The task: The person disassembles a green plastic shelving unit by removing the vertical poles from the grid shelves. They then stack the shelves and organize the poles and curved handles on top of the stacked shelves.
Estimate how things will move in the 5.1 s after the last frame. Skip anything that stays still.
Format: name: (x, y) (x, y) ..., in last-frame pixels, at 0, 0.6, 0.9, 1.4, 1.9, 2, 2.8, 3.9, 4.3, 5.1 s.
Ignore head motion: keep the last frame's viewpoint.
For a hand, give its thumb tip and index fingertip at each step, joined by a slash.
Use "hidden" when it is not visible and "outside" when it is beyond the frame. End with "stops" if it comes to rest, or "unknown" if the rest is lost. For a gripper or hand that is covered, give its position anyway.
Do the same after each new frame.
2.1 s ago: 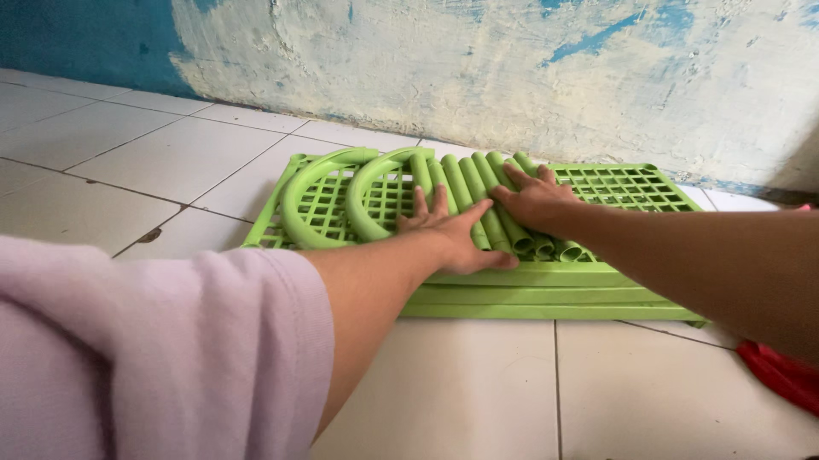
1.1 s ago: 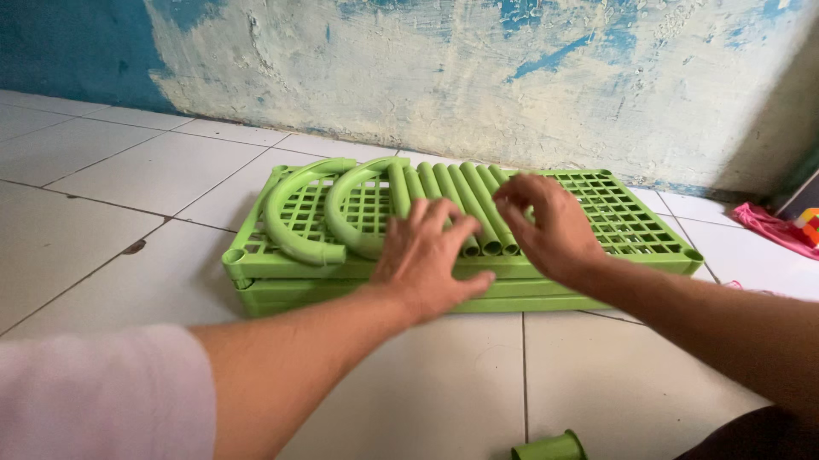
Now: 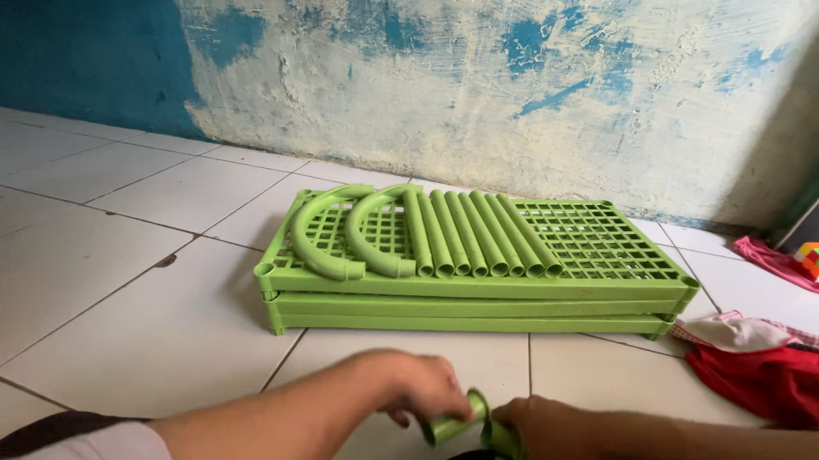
short green tube: (454, 419) (380, 235) stops
short green tube: (503, 438) (488, 380) (479, 347) (464, 288) (367, 241) stops
short green tube: hidden hidden hidden (516, 304) (415, 224) (408, 228) (409, 183) (416, 222) (409, 223) (399, 216)
short green tube: hidden hidden hidden hidden (382, 197) (369, 201) (379, 196) (370, 208) (352, 215) (353, 221)
left hand: (468, 419)/(449, 421) (377, 202)/(360, 198) (374, 252)/(358, 230) (378, 254)/(360, 230) (379, 257)/(346, 225) (379, 257)/(347, 226) (379, 253)/(346, 223) (377, 252)/(349, 224) (380, 252)/(349, 223) (388, 260)/(345, 223)
right hand: outside/(496, 447) outside/(509, 449) outside/(513, 453) (467, 297)/(472, 318) (387, 213)/(395, 218) (379, 219)/(386, 222) (385, 173)/(403, 179) (394, 227)/(391, 225) (384, 226)/(377, 225) (377, 216)/(366, 204)

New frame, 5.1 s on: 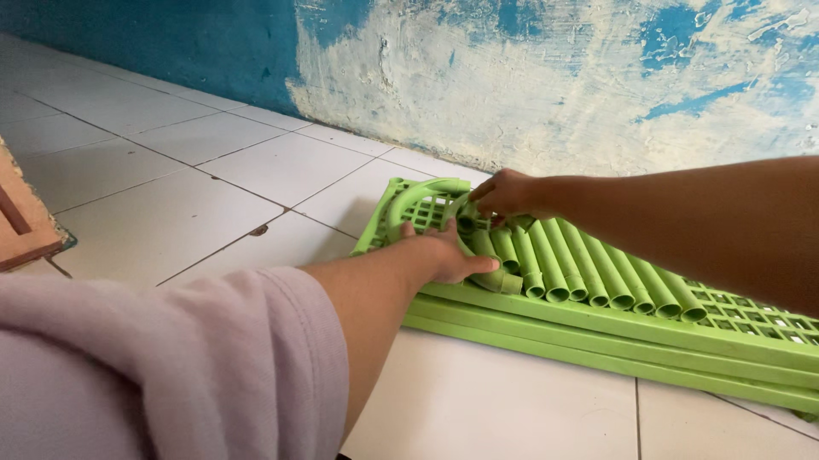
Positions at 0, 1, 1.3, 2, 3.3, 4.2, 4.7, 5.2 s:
stack of green grid shelves: (586, 300) (586, 300) (586, 300) (586, 288) (562, 255) (545, 219) (551, 219) (581, 202)
short green tube: (518, 218) (500, 209) stops
left hand: (496, 264)/(450, 217) (500, 262)/(452, 215) (493, 267)/(447, 218) (448, 307)/(396, 227) (445, 289)/(408, 201) (437, 238)/(409, 160) (436, 232)/(407, 156) (478, 370)/(456, 335)
right hand: (482, 214)/(470, 199) (513, 196)/(506, 189) (662, 278)/(663, 257) (706, 389)/(736, 317) (648, 326)/(690, 278) (624, 282)/(667, 237) (631, 275)/(665, 242) (734, 246)/(720, 234)

